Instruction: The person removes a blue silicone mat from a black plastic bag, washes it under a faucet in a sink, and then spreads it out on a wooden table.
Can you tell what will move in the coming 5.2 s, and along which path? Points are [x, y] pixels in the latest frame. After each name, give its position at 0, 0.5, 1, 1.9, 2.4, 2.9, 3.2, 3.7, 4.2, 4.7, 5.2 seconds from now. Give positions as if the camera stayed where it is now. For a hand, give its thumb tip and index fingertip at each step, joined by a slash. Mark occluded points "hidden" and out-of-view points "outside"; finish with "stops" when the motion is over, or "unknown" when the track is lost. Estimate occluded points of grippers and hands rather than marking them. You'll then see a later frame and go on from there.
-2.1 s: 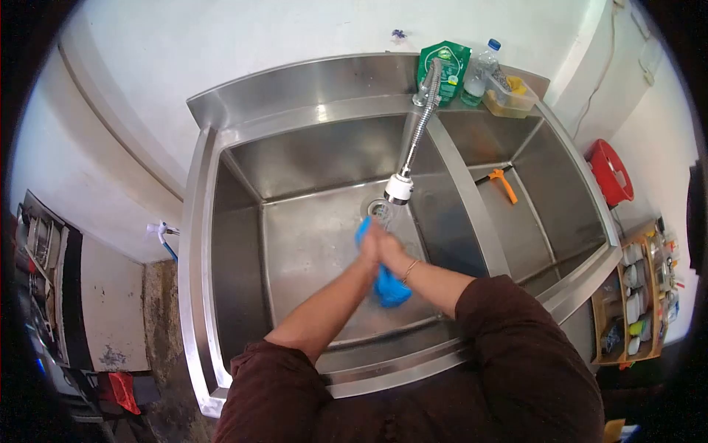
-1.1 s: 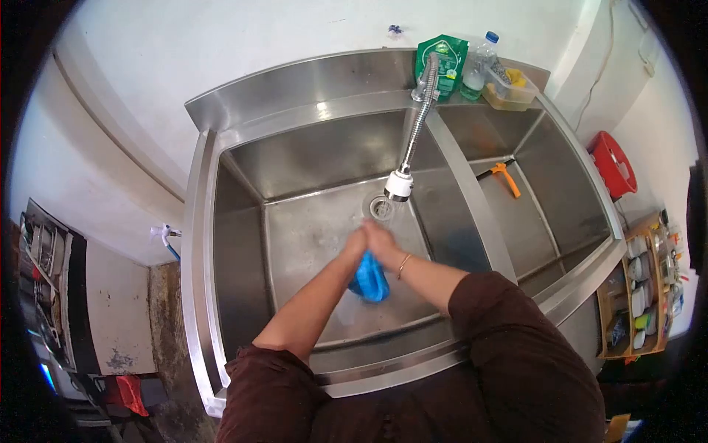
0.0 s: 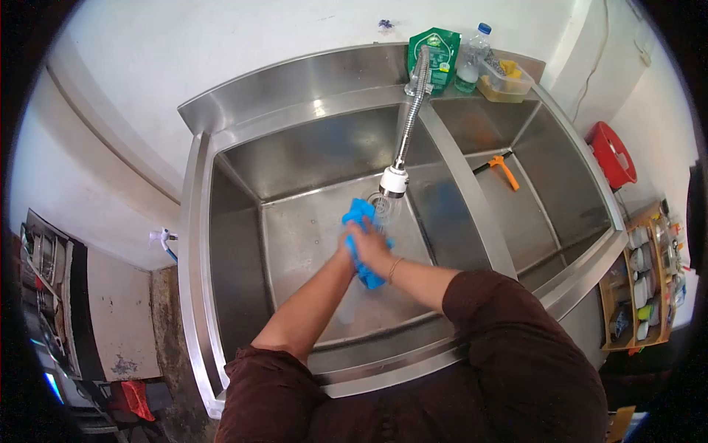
blue silicone mat: [360, 235] [348, 261] [374, 268] [380, 258] [397, 266] [353, 250] [349, 240] [366, 272] [343, 225] [380, 250] [369, 276]
left hand: [367, 226]/[376, 227] [355, 220]/[368, 223] [365, 223]/[378, 222] [369, 217]/[382, 221] [374, 221]/[381, 230] [301, 204]/[298, 207] [306, 195]/[303, 196] [368, 216]/[382, 222] [363, 223]/[373, 221] [371, 219]/[381, 226] [366, 206]/[387, 212]
right hand: [353, 223]/[366, 219] [349, 240]/[356, 240] [357, 218]/[369, 220] [372, 219]/[367, 225] [380, 215]/[391, 220] [378, 228]/[384, 218] [383, 199]/[385, 199] [371, 233]/[373, 226] [350, 223]/[367, 232] [370, 209]/[361, 226] [364, 216]/[382, 209]

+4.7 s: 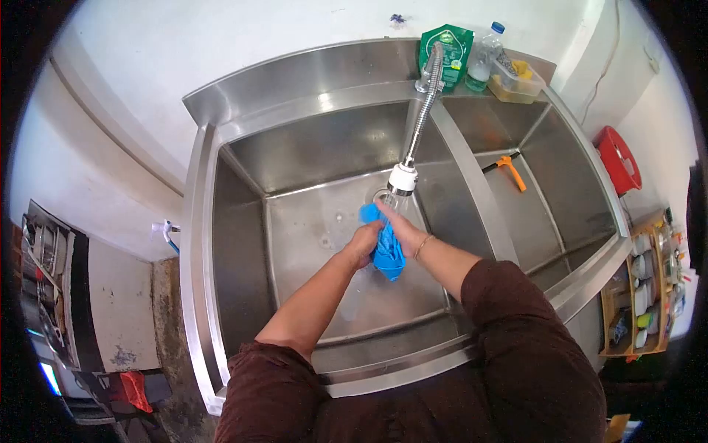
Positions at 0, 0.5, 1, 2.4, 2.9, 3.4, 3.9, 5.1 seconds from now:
blue silicone mat: [386, 248] [373, 274] [380, 273] [366, 248] [370, 246] [377, 250] [379, 245] [365, 237]
left hand: [378, 216]/[388, 223] [373, 203]/[394, 210] [376, 215]/[387, 221] [348, 222]/[353, 217] [363, 208]/[370, 208] [367, 201]/[382, 209] [360, 218]/[367, 232] [313, 211]/[312, 205]
right hand: [377, 206]/[367, 223] [371, 213]/[389, 207] [372, 210]/[378, 217] [378, 222]/[377, 217] [369, 222]/[370, 223] [378, 210]/[379, 206] [383, 203]/[390, 204] [383, 206]/[382, 207]

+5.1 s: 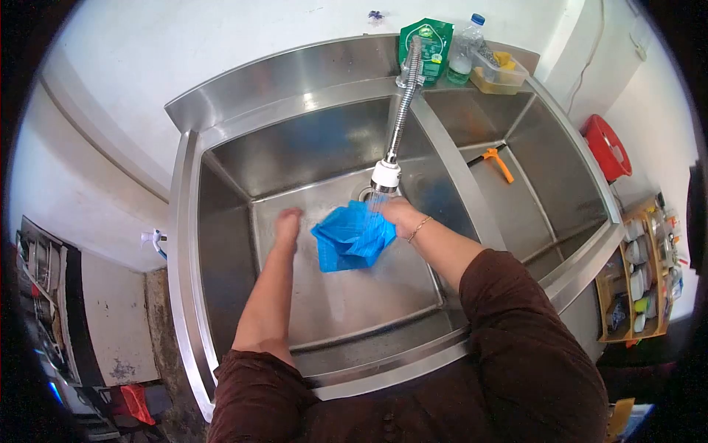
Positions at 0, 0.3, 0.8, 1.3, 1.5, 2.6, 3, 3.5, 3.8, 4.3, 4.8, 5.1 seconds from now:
blue silicone mat: [352, 236] [363, 252] [358, 250] [350, 248] [356, 259] [316, 210] [357, 209] [325, 226] [355, 229] [371, 218] [385, 246] [377, 254]
left hand: [299, 212]/[298, 206] [351, 246]/[360, 226] [350, 238]/[349, 229] [301, 248]/[297, 238] [345, 226]/[349, 215] [337, 201]/[339, 203] [348, 204]/[369, 228] [349, 210]/[352, 219] [342, 199]/[354, 207] [378, 216]/[381, 212] [400, 230]/[404, 229] [396, 244]/[396, 239]
right hand: [368, 204]/[368, 205] [352, 214]/[351, 217] [357, 205]/[364, 205] [369, 204]/[373, 199] [356, 230]/[358, 214] [351, 238]/[351, 193] [377, 211]/[378, 200] [339, 255]/[342, 242] [354, 201]/[362, 206] [367, 190]/[361, 200] [358, 224]/[361, 222] [361, 224]/[367, 222]

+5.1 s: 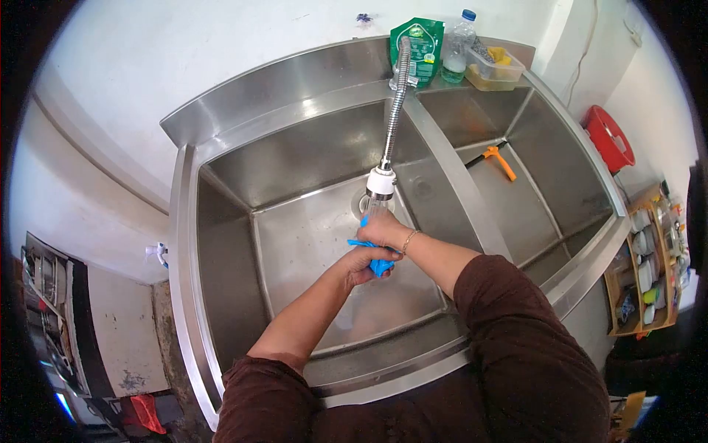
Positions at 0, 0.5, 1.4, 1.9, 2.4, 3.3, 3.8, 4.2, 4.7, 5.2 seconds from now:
blue silicone mat: [377, 261] [381, 268] [375, 251] [380, 278] [373, 275] [346, 265] [339, 272] [327, 251] [338, 248] [360, 271]
left hand: [396, 251]/[396, 246] [395, 255]/[389, 252] [396, 252]/[393, 256] [396, 271]/[391, 268] [381, 281]/[376, 278] [355, 256]/[370, 259] [375, 284]/[366, 279] [372, 280]/[362, 278] [341, 238]/[353, 256] [361, 256]/[375, 251]
right hand: [360, 231]/[367, 229] [351, 227]/[365, 221] [349, 216]/[358, 220] [353, 222]/[358, 231] [341, 235]/[350, 243] [354, 222]/[292, 220] [318, 265]/[328, 256] [321, 259]/[332, 258] [318, 201]/[314, 180] [319, 255]/[305, 244]

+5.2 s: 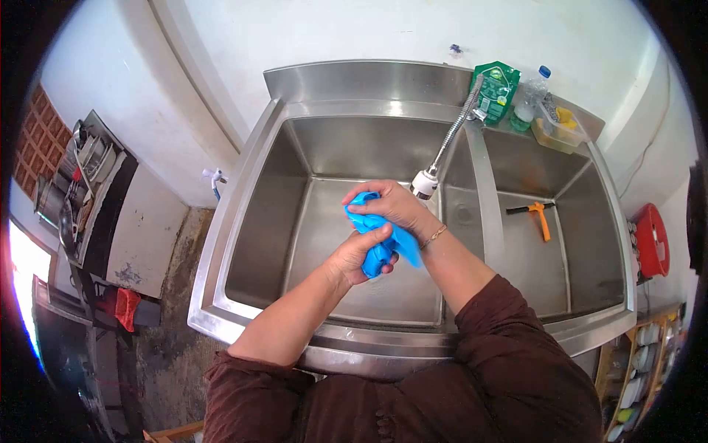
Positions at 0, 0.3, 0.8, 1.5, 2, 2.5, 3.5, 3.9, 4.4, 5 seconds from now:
blue silicone mat: [378, 234] [370, 237] [365, 219] [367, 234] [363, 226] [360, 218] [353, 208] [360, 209] [360, 211] [347, 182]
left hand: [383, 220]/[396, 228] [381, 232]/[389, 229] [384, 243]/[393, 235] [396, 250]/[389, 246] [391, 249]/[384, 247] [379, 237]/[370, 224] [359, 232]/[345, 216] [364, 235]/[349, 219] [361, 235]/[344, 218] [352, 199]/[310, 177]
right hand: [353, 206]/[347, 197] [347, 215]/[348, 210] [379, 185]/[352, 187] [350, 218]/[365, 221] [355, 206]/[364, 221] [352, 186]/[363, 190] [478, 110]/[480, 112] [482, 107]/[480, 113] [483, 105]/[479, 115] [387, 148]/[398, 127]

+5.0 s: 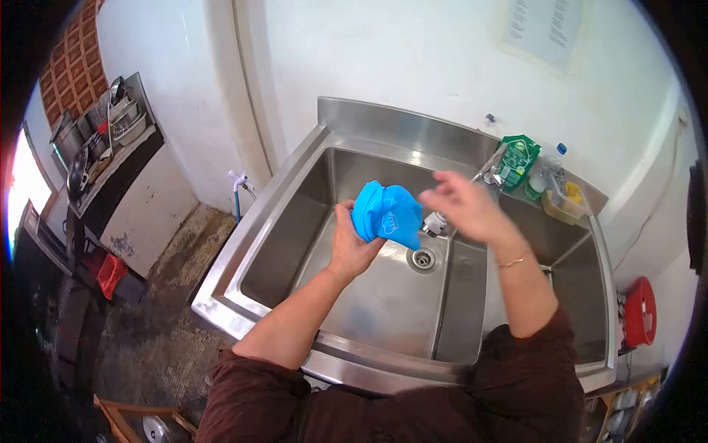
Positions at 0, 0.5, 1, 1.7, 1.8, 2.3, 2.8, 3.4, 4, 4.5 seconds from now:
blue silicone mat: [387, 214] [375, 217] [292, 201] [128, 400] [128, 409] [106, 383] [134, 362] [157, 374] [163, 385] [169, 382]
left hand: [388, 229]/[356, 202] [357, 252]/[353, 219] [209, 227]/[222, 214] [70, 365]/[67, 319] [75, 374]/[67, 335] [108, 377]/[102, 371] [122, 396]/[120, 396] [135, 401]/[135, 401] [141, 398]/[141, 397] [148, 400]/[148, 397]
right hand: [430, 192]/[440, 178] [421, 196]/[433, 199] [459, 100]/[493, 126] unknown

